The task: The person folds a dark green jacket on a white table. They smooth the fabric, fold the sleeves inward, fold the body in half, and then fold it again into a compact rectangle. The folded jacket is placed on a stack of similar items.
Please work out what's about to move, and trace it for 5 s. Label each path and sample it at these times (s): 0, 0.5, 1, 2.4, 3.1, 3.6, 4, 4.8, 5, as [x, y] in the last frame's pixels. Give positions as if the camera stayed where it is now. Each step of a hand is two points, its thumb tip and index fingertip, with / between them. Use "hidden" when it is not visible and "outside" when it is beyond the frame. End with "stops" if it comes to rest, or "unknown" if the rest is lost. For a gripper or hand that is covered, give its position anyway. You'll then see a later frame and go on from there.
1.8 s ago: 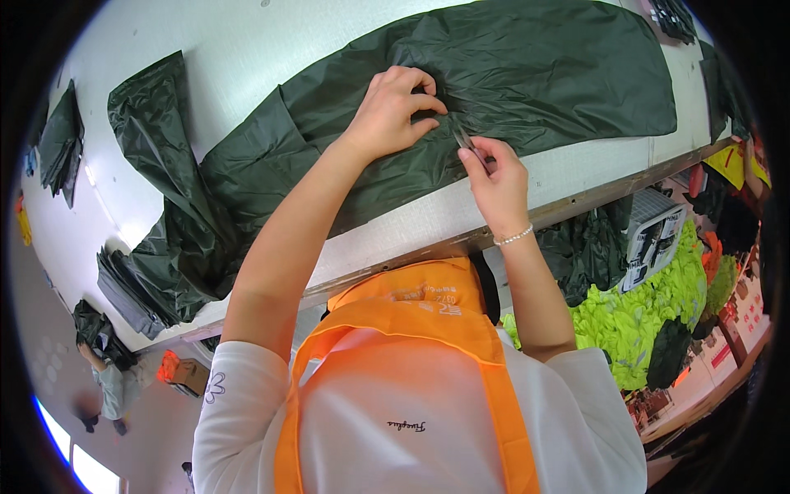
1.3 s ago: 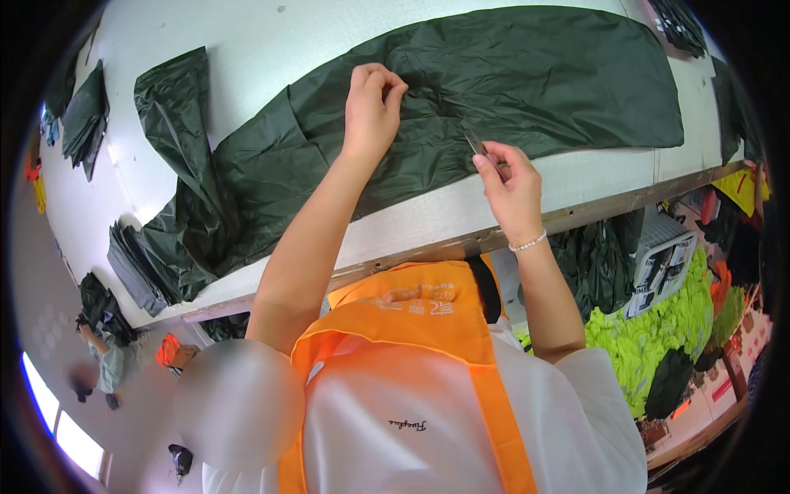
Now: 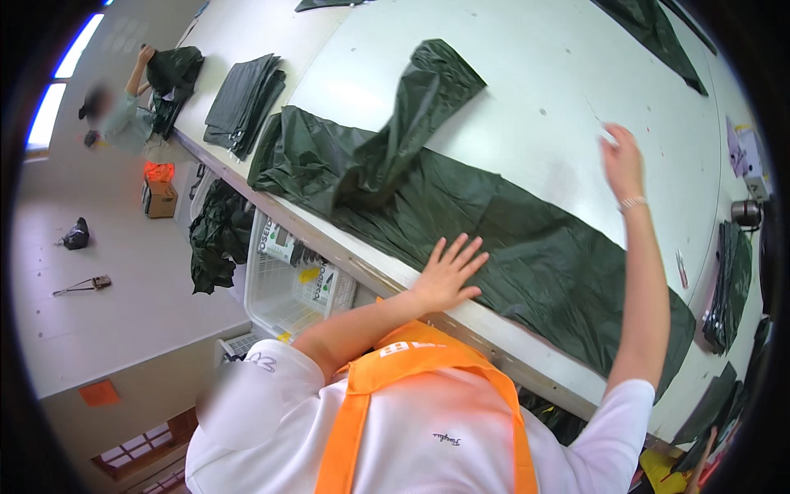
dark green rain garment: [475, 228] [416, 202] [421, 216] [441, 217] [461, 212] [483, 208] [428, 204] [389, 180] [390, 181]
left hand: [477, 291]/[485, 254] [302, 167]/[308, 147] [300, 154]/[310, 136] [355, 146]/[323, 121] [401, 161]/[380, 126] [519, 258]/[523, 216] [489, 237]/[487, 202] [468, 230]/[464, 206] [451, 270]/[453, 253]
right hand: [603, 141]/[605, 128] [481, 85]/[486, 86] [617, 357]/[607, 349] [643, 324]/[651, 318] [604, 282]/[619, 271] [654, 341]/[650, 329] [381, 81]/[397, 54] [492, 175]/[494, 171] [505, 196]/[505, 187]

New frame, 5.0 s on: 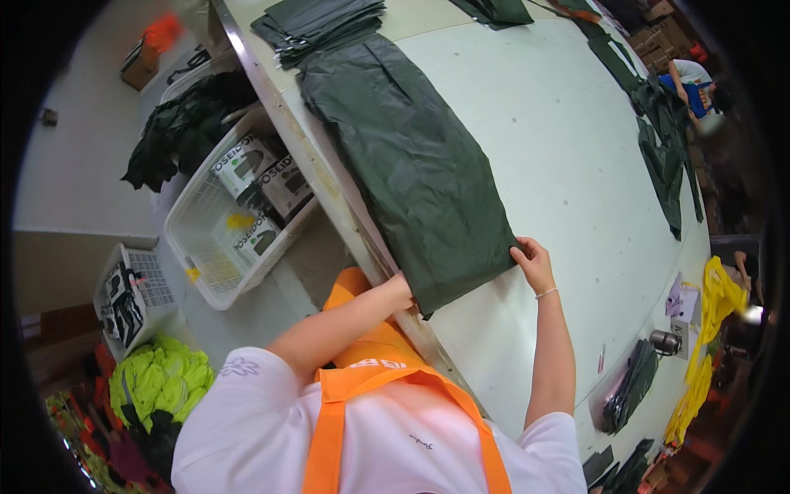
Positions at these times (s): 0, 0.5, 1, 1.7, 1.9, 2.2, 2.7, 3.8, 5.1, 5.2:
dark green rain garment: [413, 179] [394, 175] [373, 141] [346, 99] [348, 115] [350, 105] [357, 115] [350, 58] [383, 153] [392, 153]
left hand: [440, 285]/[438, 270] [430, 296]/[421, 307] [352, 49]/[343, 50] [288, 62]/[279, 62] [302, 107]/[286, 105] [299, 78]/[302, 86] [298, 95]/[288, 106] [261, 99]/[288, 100] [374, 132]/[388, 109] [373, 128]/[388, 104]
right hand: [512, 246]/[513, 239] [498, 221]/[510, 208] [372, 122]/[388, 118] [370, 84]/[377, 69] [373, 91]/[401, 62] [366, 70]/[382, 72] [378, 67]/[392, 73] [390, 27]/[404, 33] [389, 87]/[407, 73] [457, 99]/[468, 92]

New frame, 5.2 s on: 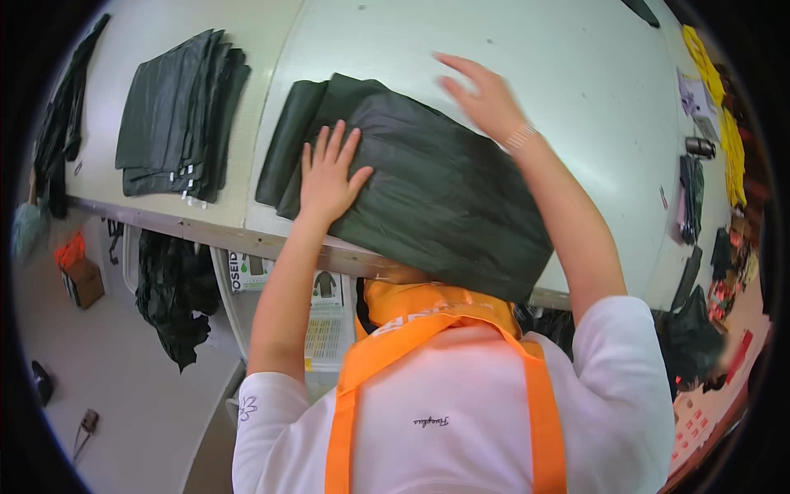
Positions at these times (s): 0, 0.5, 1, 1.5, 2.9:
dark green rain garment: [413, 179] [432, 190] [440, 189] [482, 208] [486, 226]
left hand: [367, 168]/[356, 130] [459, 176]/[476, 139] [475, 189]/[469, 146] [495, 188]/[497, 164] [464, 282]/[415, 250]
right hand: [444, 79]/[441, 57] [538, 182]/[545, 191] [531, 241]/[553, 217] [591, 255]/[598, 209] [410, 169]/[426, 138]

